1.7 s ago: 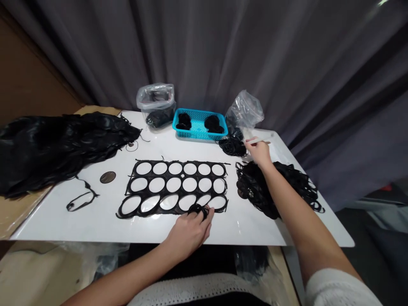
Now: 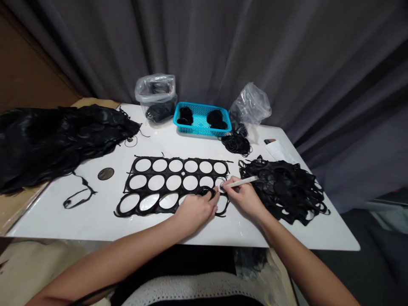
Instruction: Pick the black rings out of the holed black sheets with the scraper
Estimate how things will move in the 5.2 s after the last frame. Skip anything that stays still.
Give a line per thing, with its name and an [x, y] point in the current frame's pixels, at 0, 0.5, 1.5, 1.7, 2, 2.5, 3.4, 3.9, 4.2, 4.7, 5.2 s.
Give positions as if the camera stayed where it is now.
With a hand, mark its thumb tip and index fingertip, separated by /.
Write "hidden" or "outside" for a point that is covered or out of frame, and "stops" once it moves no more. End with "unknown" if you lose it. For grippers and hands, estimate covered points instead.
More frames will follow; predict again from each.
white scraper: [240, 182] [241, 188] [255, 159] [243, 157] [235, 165] [233, 170] [219, 164] [218, 170] [215, 168] [208, 161] [201, 172]
bunch of black rings: [205, 192] [204, 193] [204, 194] [204, 187] [204, 176] [203, 178] [188, 178] [188, 178] [188, 178] [174, 179] [174, 180]
tangle of thin black strands: [221, 183] [221, 183] [240, 162] [225, 162] [218, 166] [218, 165] [203, 167] [203, 167] [205, 166] [190, 167] [188, 169]
left hand: [214, 208]/[219, 194] [212, 208]/[215, 193] [213, 211]/[216, 194] [219, 210]/[224, 195] [215, 190]/[215, 177] [214, 192]/[215, 178] [200, 192]/[200, 175] [200, 192]/[200, 175] [199, 192]/[200, 175] [185, 190]/[186, 176] [185, 192]/[186, 177]
right hand: [225, 184]/[225, 189] [224, 189]/[224, 193] [242, 158]/[241, 162] [231, 159]/[233, 165] [221, 169]/[221, 172] [221, 171]/[221, 175] [206, 168]/[207, 172] [206, 172]/[206, 175] [214, 163]/[211, 166] [196, 165]/[198, 169] [190, 175]/[189, 178]

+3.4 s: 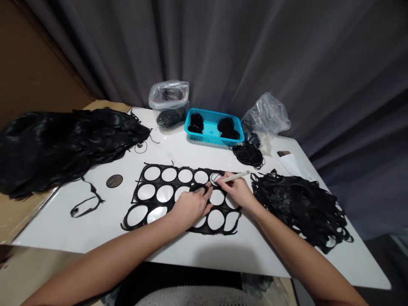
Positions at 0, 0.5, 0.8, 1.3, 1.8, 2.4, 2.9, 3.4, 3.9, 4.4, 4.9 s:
white scraper: [233, 177] [231, 183] [228, 180] [221, 173] [213, 185] [226, 151] [198, 176] [192, 196] [220, 145] [210, 161] [231, 159]
bunch of black rings: [199, 189] [199, 189] [198, 189] [184, 189] [184, 190] [174, 189] [168, 193] [169, 192] [169, 186] [169, 177] [173, 176]
tangle of thin black strands: [215, 178] [215, 179] [216, 177] [202, 178] [199, 180] [209, 158] [182, 179] [183, 179] [202, 161] [184, 183] [206, 170]
left hand: [210, 205]/[211, 186] [210, 205]/[211, 187] [210, 205]/[211, 186] [195, 202]/[197, 186] [195, 204]/[196, 187] [188, 204]/[189, 184] [180, 204]/[181, 187] [179, 203]/[180, 187] [173, 193]/[177, 179] [185, 188]/[186, 165] [189, 187]/[192, 160]
right hand: [219, 180]/[220, 184] [218, 185]/[218, 188] [227, 174]/[224, 177] [208, 177]/[210, 181] [201, 186]/[200, 189] [213, 154]/[218, 160] [185, 182]/[188, 186] [186, 188]/[182, 189] [203, 152]/[213, 157] [187, 176]/[201, 178] [214, 165]/[225, 168]

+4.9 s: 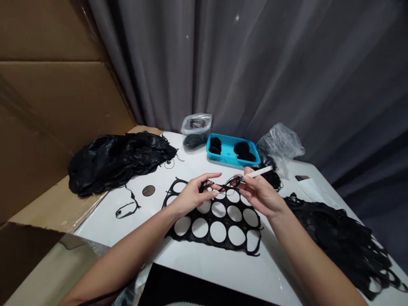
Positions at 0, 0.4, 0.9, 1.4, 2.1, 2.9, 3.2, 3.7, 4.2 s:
white scraper: [256, 173] [263, 175] [273, 171] [275, 153] [261, 149] [207, 187] [205, 189] [216, 165] [189, 185]
bunch of black rings: [206, 185] [209, 182] [218, 142] [216, 143] [216, 143] [215, 147] stops
tangle of thin black strands: [234, 182] [236, 188] [247, 185] [252, 165] hidden hidden hidden hidden hidden
left hand: [220, 194]/[220, 173] [210, 169]/[221, 168] [217, 144]/[228, 136] [219, 145]/[217, 142] [215, 141]/[216, 140] [189, 213]/[191, 199] [189, 214]/[192, 199] [189, 214]/[192, 200] [183, 216]/[183, 202]
right hand: [242, 177]/[250, 182] [246, 182]/[253, 186] [255, 177]/[258, 182] [255, 157]/[262, 162] [256, 149]/[256, 150] [195, 192]/[197, 195] [194, 193]/[197, 197] [212, 167]/[210, 169] [179, 192]/[180, 195]

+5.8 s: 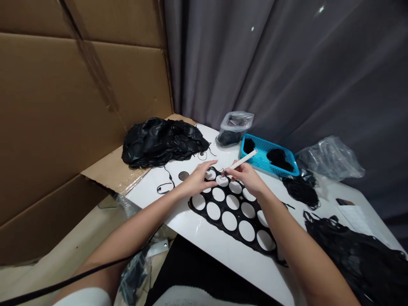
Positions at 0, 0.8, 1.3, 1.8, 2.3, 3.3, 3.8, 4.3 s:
white scraper: [241, 162] [224, 186] [220, 190] [244, 164] [235, 196] [237, 187] [251, 202] [246, 214]
small bundle of thin black loops: [222, 178] hidden hidden [232, 166] [219, 192] [226, 180] [233, 198] [233, 197]
left hand: [216, 183]/[219, 163] [204, 207]/[206, 198] [203, 208]/[205, 197] [202, 206]/[206, 197] [214, 213]/[217, 201] [213, 213]/[217, 202] [227, 221]/[232, 207] [227, 221]/[233, 208]
right hand: [225, 169]/[228, 171] [210, 187]/[215, 191] [207, 192]/[209, 197] [235, 165]/[235, 170] [221, 197]/[223, 203] [236, 183]/[231, 184] [238, 202]/[240, 207] [235, 209]/[233, 212]

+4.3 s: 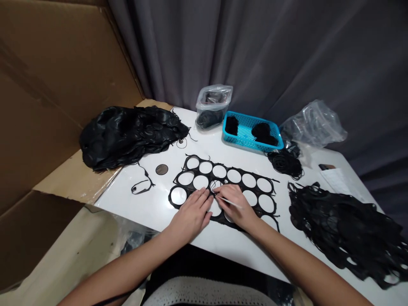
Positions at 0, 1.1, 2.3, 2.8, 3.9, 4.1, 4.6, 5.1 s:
white scraper: [228, 201] [252, 197] [273, 201] [271, 206] [299, 224] [310, 245] [304, 251] [303, 279]
small bundle of thin black loops: [215, 186] [233, 189] [251, 193] [251, 193] [260, 232] [269, 250] [268, 249] [274, 267]
left hand: [210, 211]/[215, 197] [227, 216]/[232, 201] [244, 220]/[249, 204] [243, 219]/[250, 203] [266, 241]/[274, 208] [270, 251]/[276, 226] [268, 251]/[269, 225] [275, 251]/[273, 222]
right hand: [217, 199]/[215, 202] [236, 196]/[238, 201] [255, 198]/[254, 202] [252, 201]/[254, 207] [271, 227]/[274, 233] [278, 247]/[283, 252] [286, 252]/[289, 254] [310, 305]/[291, 294]

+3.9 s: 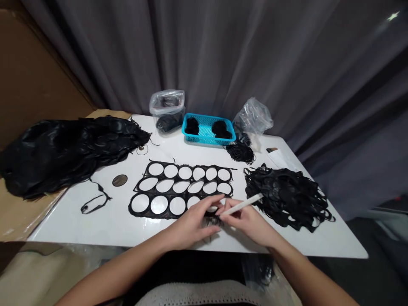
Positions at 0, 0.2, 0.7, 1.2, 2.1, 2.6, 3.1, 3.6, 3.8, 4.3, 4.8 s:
white scraper: [242, 205] [251, 220] [248, 226] [247, 250] [232, 211] [230, 213] [252, 171] [215, 208] [215, 212] [215, 224] [229, 168]
small bundle of thin black loops: [214, 221] [221, 235] [222, 234] [224, 248] hidden hidden hidden hidden hidden hidden hidden
left hand: [219, 228]/[223, 197] [221, 235]/[227, 212] [220, 236]/[223, 213] [222, 233]/[224, 209] [209, 236]/[215, 225] [208, 237]/[213, 227] [213, 256]/[229, 251] [194, 239]/[198, 223] [193, 239]/[197, 225] [192, 239]/[197, 223] [190, 243]/[196, 227]
right hand: [221, 213]/[226, 218] [227, 229]/[234, 233] [234, 232]/[240, 233] [247, 271]/[241, 268] [215, 212]/[217, 217] [215, 214]/[214, 218] [236, 173]/[237, 178] [200, 216]/[201, 221] [201, 218]/[201, 223] [200, 224]/[198, 227] [215, 172]/[217, 176]

